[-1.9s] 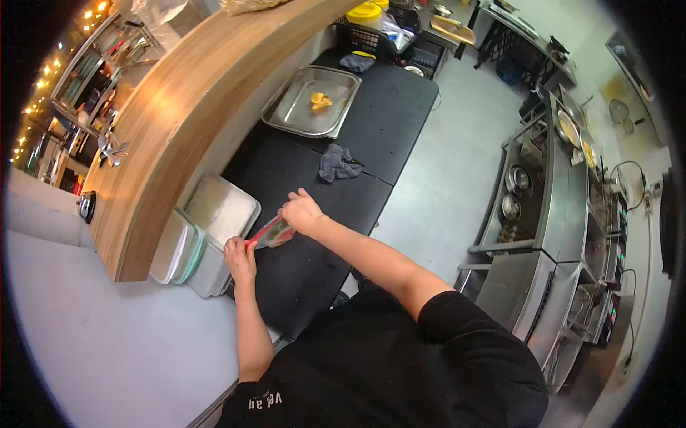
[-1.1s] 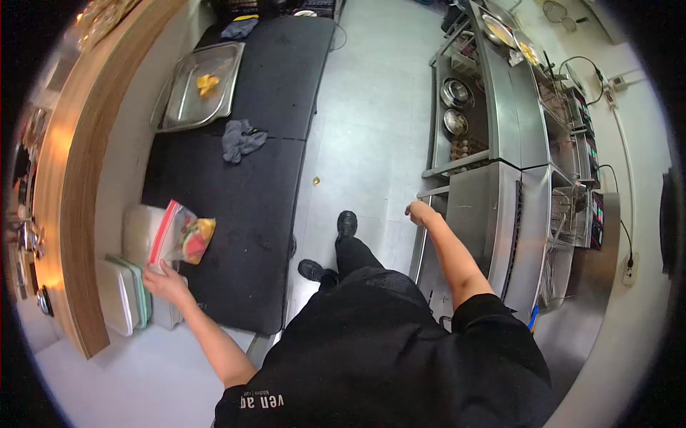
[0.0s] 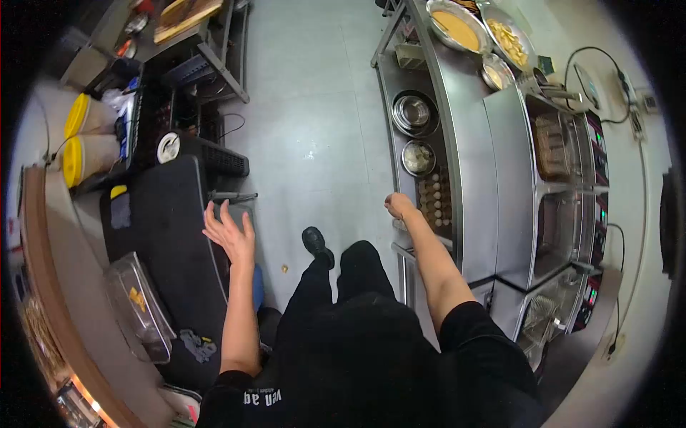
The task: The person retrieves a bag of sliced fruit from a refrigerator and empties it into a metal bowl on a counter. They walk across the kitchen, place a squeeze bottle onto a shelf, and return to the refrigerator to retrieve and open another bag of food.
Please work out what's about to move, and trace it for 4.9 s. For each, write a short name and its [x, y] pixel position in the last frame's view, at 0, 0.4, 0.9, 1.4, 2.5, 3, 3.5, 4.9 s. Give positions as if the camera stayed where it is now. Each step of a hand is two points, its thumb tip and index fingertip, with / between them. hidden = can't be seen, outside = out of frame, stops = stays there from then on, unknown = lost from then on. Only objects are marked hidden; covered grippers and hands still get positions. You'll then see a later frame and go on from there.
medium steel mixing bowl: hidden hidden hidden hidden [405, 95] [404, 93] [371, 60] [220, 385]
stack of small steel bowls: [414, 112] [414, 112] [412, 111] [417, 111] [437, 127] [433, 125] [415, 111] hidden
left hand: [244, 215]/[225, 202] [280, 145]/[268, 133] [383, 99]/[383, 94] [399, 109]/[403, 106] [402, 103]/[401, 103] [403, 100]/[401, 102] [365, 80]/[361, 70] [203, 397]/[206, 413]
right hand: [387, 207]/[388, 204] [390, 133]/[392, 137] [419, 120]/[417, 126] [427, 115]/[429, 121] [443, 140]/[441, 140] [439, 139]/[436, 139] [422, 124]/[419, 125] [225, 347]/[236, 339]

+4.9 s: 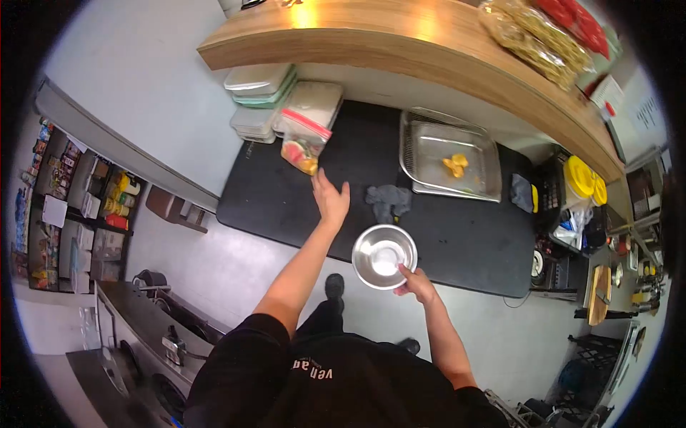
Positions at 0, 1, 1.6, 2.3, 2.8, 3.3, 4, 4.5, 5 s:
zip bag of sliced fruit with red seal: [302, 142] [340, 151] [341, 145] [353, 150] [360, 153] [353, 152] [355, 156] [357, 153] [359, 146]
medium steel mixing bowl: [384, 257] [351, 175] [351, 164] [342, 137] stops
left hand: [346, 184]/[321, 167] [319, 137]/[333, 141] [329, 130]/[339, 132] [352, 168]/[353, 164] [366, 158]/[364, 162] [360, 154]/[361, 158] [363, 160]/[364, 162] [360, 151]/[360, 151] [360, 149]/[359, 154]
right hand: [400, 265]/[395, 275] [358, 193]/[355, 196] [358, 191]/[365, 195] [373, 172]/[364, 170] [366, 148]/[368, 148] [365, 158]/[362, 158] [366, 165]/[366, 164] [363, 161]/[364, 162] [364, 158]/[367, 158]

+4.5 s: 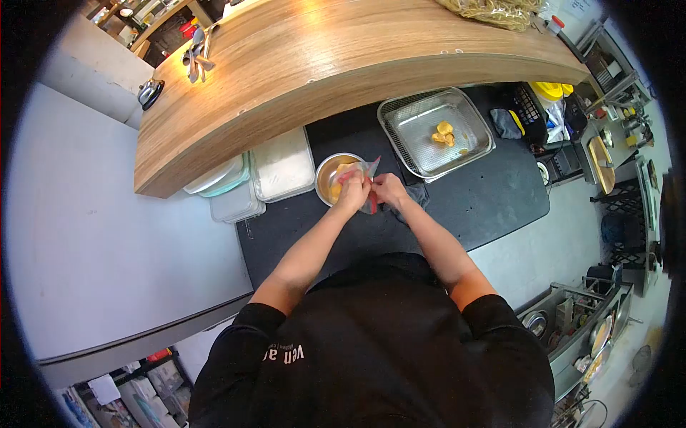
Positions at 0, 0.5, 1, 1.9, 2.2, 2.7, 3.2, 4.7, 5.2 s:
zip bag of sliced fruit with red seal: [360, 182] [358, 175] [364, 177] [349, 171] [351, 167] [352, 171] [351, 155] hidden [221, 166]
medium steel mixing bowl: [343, 180] [343, 180] [343, 180] [343, 180] [343, 180] [341, 176] [341, 165] hidden [223, 166]
white lidded plastic container: [214, 178] [214, 178] [214, 178] [214, 178] [214, 178] [214, 178] [218, 179] [290, 155] [287, 151]
left hand: [364, 180]/[363, 180] [365, 180]/[365, 184] [363, 169]/[359, 170] [353, 194]/[346, 170] [349, 180]/[337, 163] [216, 189]/[217, 192] [205, 183]/[201, 185] [282, 173]/[267, 173] [306, 204]/[296, 197]
right hand: [372, 188]/[372, 187] [370, 184]/[372, 182] [373, 180]/[371, 175] [363, 162]/[365, 164] [377, 150]/[375, 147] [354, 192]/[355, 199] [359, 170]/[359, 178] [229, 157]/[231, 159] [498, 199]/[496, 192]

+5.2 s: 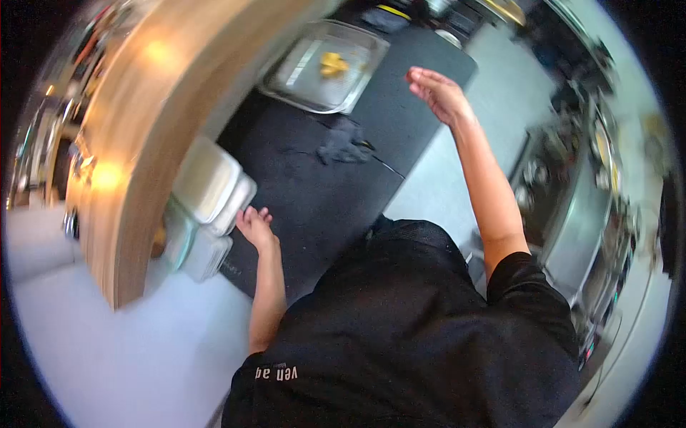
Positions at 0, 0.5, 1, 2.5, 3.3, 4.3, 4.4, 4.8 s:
small piece of fruit: [411, 76] [622, 289] hidden hidden hidden hidden hidden hidden
left hand: [254, 209]/[243, 209] [411, 143]/[402, 130] [489, 116]/[481, 104] outside outside unknown
right hand: [414, 75]/[408, 71] [623, 289]/[624, 268] unknown

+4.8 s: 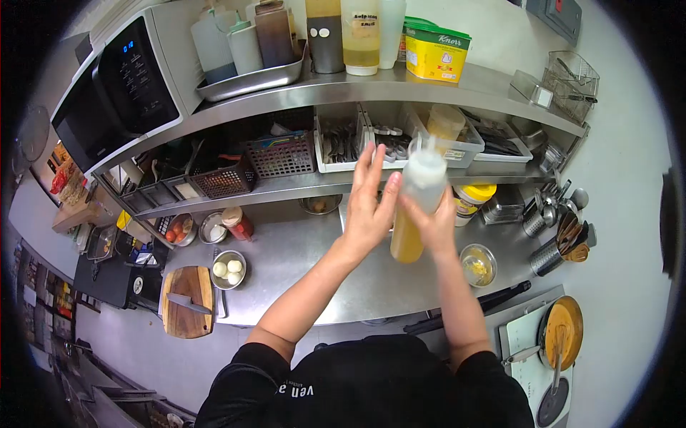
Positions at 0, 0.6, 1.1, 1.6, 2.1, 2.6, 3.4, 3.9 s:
squeeze bottle of yellow oil: [416, 205] [407, 33] [399, 46] hidden hidden hidden hidden hidden
white tray of shrimp: [354, 217] [354, 217] [354, 217] [354, 217] [354, 217] [373, 235] [322, 287] [316, 272]
left hand: [396, 177]/[383, 148] [365, 164]/[343, 123] [401, 91]/[399, 54] [401, 93]/[393, 55] [351, 243]/[355, 231] [367, 277]/[367, 273] [295, 323]/[294, 320] [302, 308]/[296, 303]
right hand: [403, 199]/[425, 174] outside/[427, 1] [395, 18]/[418, 5] [449, 84]/[462, 69] [406, 268]/[408, 265] [404, 263]/[411, 255] [364, 270]/[366, 262] [309, 199]/[311, 193]

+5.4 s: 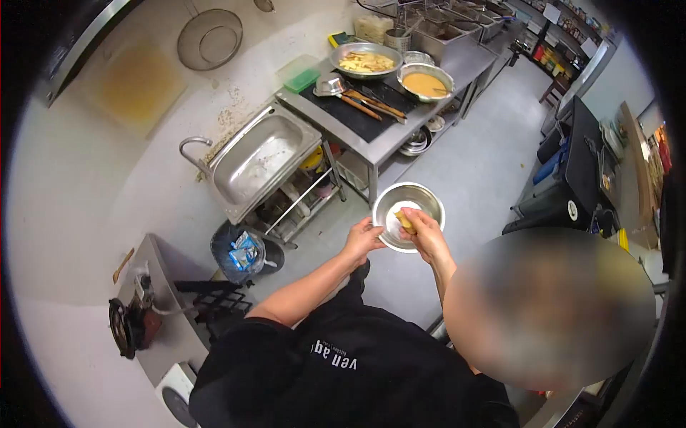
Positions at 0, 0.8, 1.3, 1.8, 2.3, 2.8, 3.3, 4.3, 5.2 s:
small steel bowl: [408, 217] [388, 99] hidden hidden hidden hidden hidden hidden hidden
piece of ginger: [405, 220] [520, 83] [551, 68] [591, 108] [574, 57] [583, 54] [578, 56] [539, 38] [556, 73]
glass refrigerator door: hidden [574, 88] [574, 88] [574, 88] [574, 88] [574, 88] [600, 101] [541, 71] [554, 85]
left hand: [384, 227]/[384, 218] [389, 67]/[367, 60] [511, 52]/[508, 44] [572, 57]/[574, 57] [558, 33]/[556, 30] [591, 55]/[591, 52] [592, 57]/[593, 59] [564, 67]/[565, 68] [587, 108]/[589, 112]
right hand: [409, 209]/[402, 210] [526, 82]/[519, 78] [557, 71]/[553, 69] [593, 107]/[591, 106] [575, 56]/[574, 56] [585, 53]/[584, 54] [582, 56]/[584, 62] [544, 40]/[542, 41] [557, 76]/[557, 78]

